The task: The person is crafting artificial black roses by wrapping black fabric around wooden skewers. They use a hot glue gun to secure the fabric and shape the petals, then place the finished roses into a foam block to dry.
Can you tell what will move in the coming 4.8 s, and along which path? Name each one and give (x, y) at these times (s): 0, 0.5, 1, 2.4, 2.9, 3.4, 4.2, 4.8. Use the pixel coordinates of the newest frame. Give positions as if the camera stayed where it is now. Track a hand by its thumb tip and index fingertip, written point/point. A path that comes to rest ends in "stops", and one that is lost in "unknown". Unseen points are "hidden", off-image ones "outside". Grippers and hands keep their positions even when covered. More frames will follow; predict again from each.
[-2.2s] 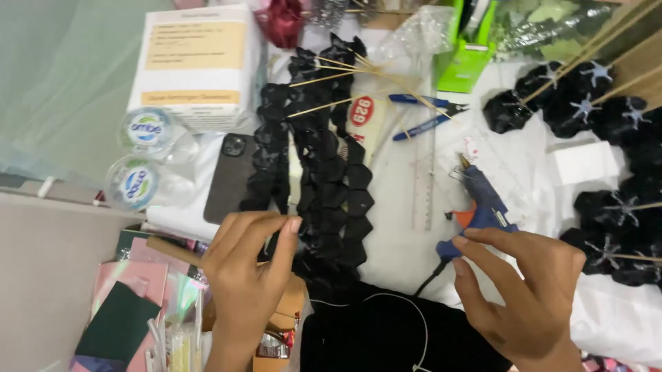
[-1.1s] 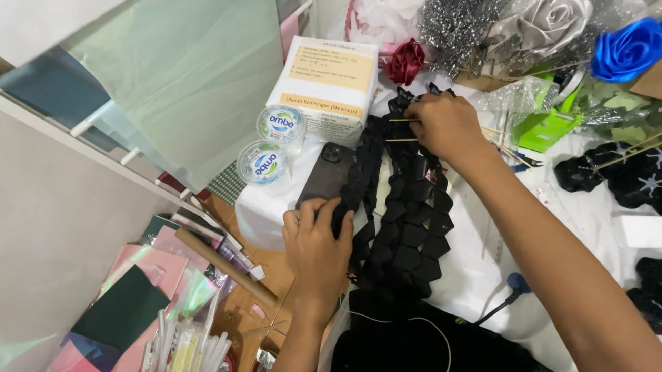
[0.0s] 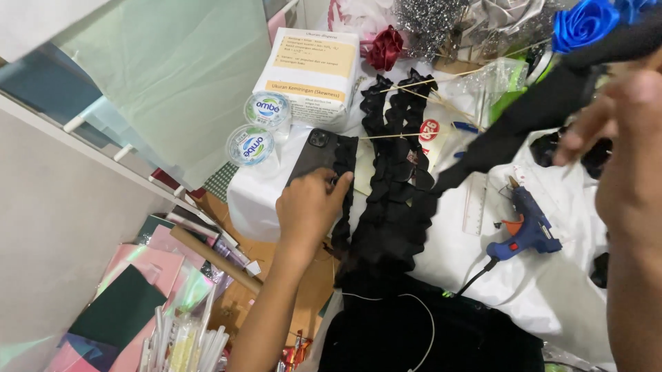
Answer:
black fabric petal strip on a skewer (rose): (522, 119) (535, 202) (545, 262) outside (613, 289) (625, 312) (631, 304) (654, 337)
black fabric petal strip on a skewer: (343, 186) (376, 129) (364, 180) (392, 137) stops
left hand: (347, 176)/(334, 181) (380, 53)/(380, 54) (367, 104)/(369, 104) (573, 344)/(585, 367) (487, 272)/(493, 276) (505, 285)/(496, 288) (523, 266)/(520, 283) (540, 293)/(533, 292)

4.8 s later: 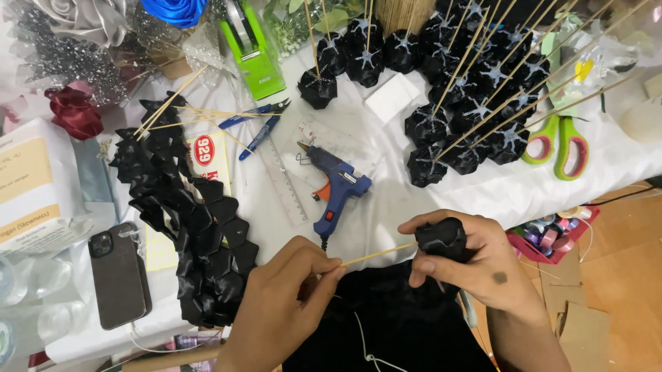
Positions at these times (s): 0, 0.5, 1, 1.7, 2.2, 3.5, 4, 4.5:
black fabric petal strip on a skewer (rose): (442, 240) (447, 244) (437, 230) (434, 219) (448, 232) (423, 210) (431, 221) (434, 212)
left hand: (341, 271)/(334, 275) (344, 268)/(331, 276) (335, 263)/(342, 264) (331, 251)/(332, 251) (350, 257)/(349, 260) (324, 238)/(320, 243) (335, 243)/(328, 257) (343, 244)/(344, 241)
right hand: (415, 261)/(404, 231) (409, 266)/(406, 236) (410, 266)/(401, 226) (423, 255)/(405, 229) (494, 198)/(410, 219) (411, 242)/(400, 222) (421, 258)/(411, 189) (425, 233)/(419, 177)

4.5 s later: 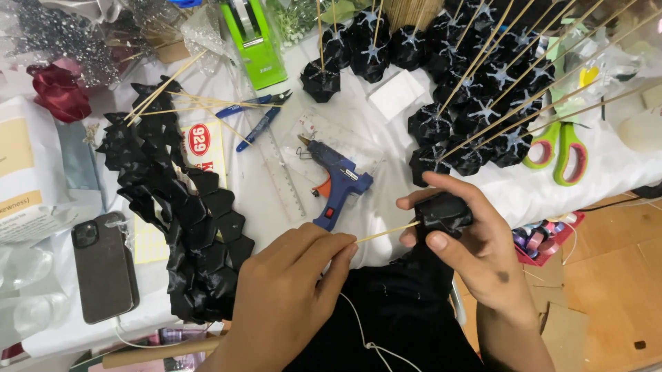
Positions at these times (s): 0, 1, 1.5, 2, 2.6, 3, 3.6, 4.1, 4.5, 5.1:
black fabric petal strip on a skewer (rose): (443, 215) (436, 197) (420, 202) (429, 202) (446, 208) (439, 201) (454, 210) (487, 212) (451, 224) (447, 215)
blue hot glue gun: (340, 174) (340, 174) (340, 174) (340, 174) (340, 174) (340, 174) (340, 174) (340, 175) (273, 185) (390, 291)
left hand: (349, 244)/(350, 241) (336, 234)/(335, 238) (326, 224)/(325, 229) (333, 229)/(333, 235) (353, 242)/(349, 243) (354, 237)/(350, 245) (381, 272)/(364, 245) (346, 198)/(330, 177) (270, 213)/(272, 183) (391, 313)/(379, 262)
right hand: (432, 236)/(427, 178) (410, 235)/(418, 184) (468, 254)/(455, 231) (459, 259)/(446, 242) (464, 232)/(480, 226) (461, 218)/(474, 210) (459, 214)/(489, 195) (497, 220)/(521, 209) (469, 222)/(462, 227) (461, 222)/(469, 210)

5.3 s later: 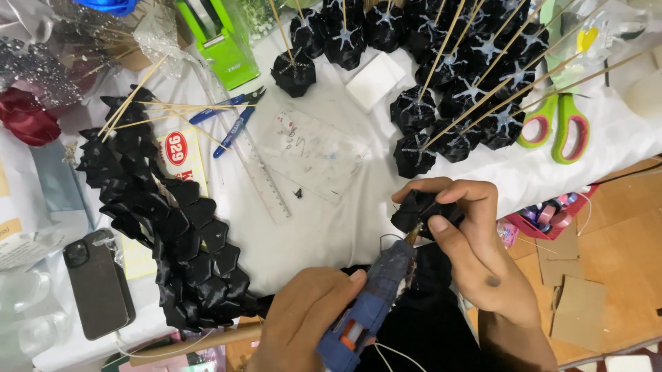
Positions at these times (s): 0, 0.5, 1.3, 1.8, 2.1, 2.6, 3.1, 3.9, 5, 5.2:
black fabric petal strip on a skewer (rose): (422, 213) (427, 208) (420, 211) (424, 209) (427, 207) (432, 209) (435, 206) (404, 229) (388, 243) (395, 241)
blue hot glue gun: (370, 303) (378, 296) (383, 306) (385, 303) (382, 307) (383, 304) (381, 305) (314, 181) stops
left hand: (375, 313)/(358, 270) (362, 319)/(363, 274) (371, 339)/(367, 287) (370, 323)/(370, 282) (367, 335)/(368, 286) (366, 324)/(368, 284) (365, 338)/(364, 288) (387, 263)/(376, 219) (382, 261)/(375, 244) (385, 267)/(373, 241)
right hand: (441, 216)/(447, 205) (445, 211)/(452, 196) (432, 216)/(439, 186) (429, 214)/(451, 175) (431, 211)/(458, 164) (434, 209)/(476, 147) (439, 207)/(480, 150) (420, 234)/(427, 211) (403, 251)/(412, 240) (406, 246)/(417, 231)

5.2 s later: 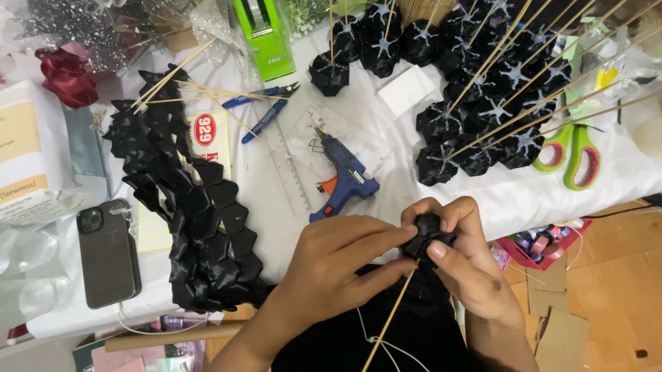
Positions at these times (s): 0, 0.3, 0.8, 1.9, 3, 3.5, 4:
black fabric petal strip on a skewer (rose): (427, 237) (436, 228) (430, 241) (436, 236) (448, 222) (406, 227) (417, 222)
left hand: (417, 260)/(411, 233) (398, 253)/(391, 239) (412, 264)/(402, 255) (414, 258)/(410, 252) (384, 250)/(398, 228) (420, 294)/(407, 273) (435, 283)/(423, 270)
right hand: (435, 244)/(446, 231) (433, 239)/(462, 218) (421, 248)/(449, 226) (426, 239)/(444, 215) (453, 221)/(438, 192) (443, 252)/(429, 186) (434, 220)/(436, 188)

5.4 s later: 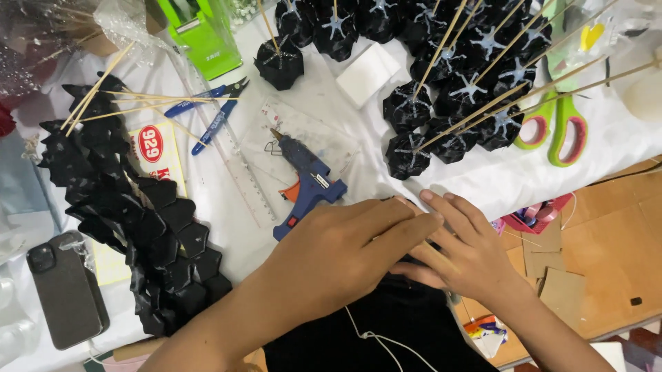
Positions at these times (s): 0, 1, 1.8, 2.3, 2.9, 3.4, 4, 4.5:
black fabric petal strip on a skewer (rose): (401, 232) (407, 230) (401, 229) (459, 245) (481, 361) (436, 338) (432, 289) (401, 265)
left hand: (408, 236)/(429, 225) (422, 235)/(423, 233) (422, 233)/(431, 233) (324, 264)/(338, 233) outside/(462, 283) (409, 317)/(441, 297) (299, 233)/(284, 238) (373, 281)/(393, 241)
right hand: (388, 272)/(404, 232) (389, 266)/(406, 233) (396, 267)/(414, 229) (491, 314)/(487, 226) outside/(474, 277) outside/(474, 327) (462, 350)/(467, 275) (395, 316)/(411, 277)

